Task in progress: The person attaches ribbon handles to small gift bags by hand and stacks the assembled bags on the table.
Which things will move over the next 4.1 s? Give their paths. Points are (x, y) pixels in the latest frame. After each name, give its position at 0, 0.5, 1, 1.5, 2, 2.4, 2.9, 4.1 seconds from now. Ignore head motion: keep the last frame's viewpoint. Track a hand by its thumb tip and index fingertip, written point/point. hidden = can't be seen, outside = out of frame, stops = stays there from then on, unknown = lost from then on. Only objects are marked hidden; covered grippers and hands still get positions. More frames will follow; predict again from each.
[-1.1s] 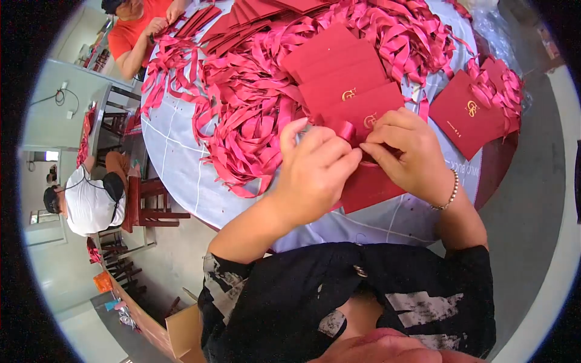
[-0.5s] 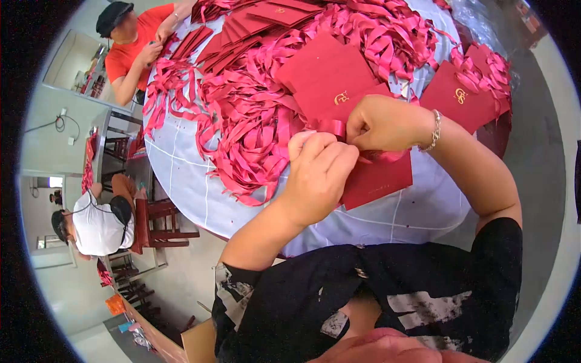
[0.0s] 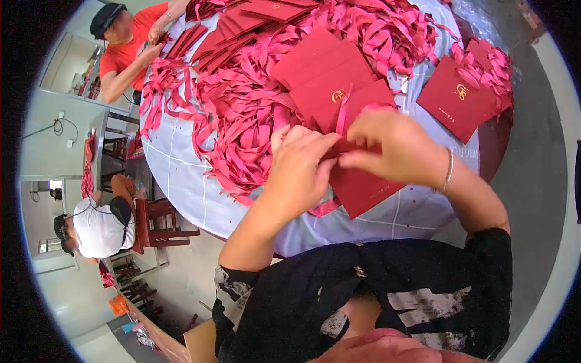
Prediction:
red paper gift bag with gold logo: (361, 174) (367, 165) (381, 169) (381, 174) (377, 178) (373, 185) (365, 193) (390, 193)
pink satin ribbon handle: (345, 152) (386, 156) (424, 148) (395, 175) (386, 180) (386, 184) (378, 189) (363, 146)
left hand: (331, 162)/(336, 140) (325, 157)/(326, 143) (370, 146)/(365, 122) (378, 148)/(371, 130) (377, 152)/(372, 136) (372, 158)/(368, 145) (363, 171)/(361, 163) (374, 205)/(380, 195)
right hand: (348, 157)/(356, 136) (434, 169)/(434, 168) (463, 138)/(457, 126) (402, 151)/(401, 151) (393, 147)/(390, 143) (386, 158)/(390, 150) (373, 157)/(383, 155) (351, 124)/(357, 139)

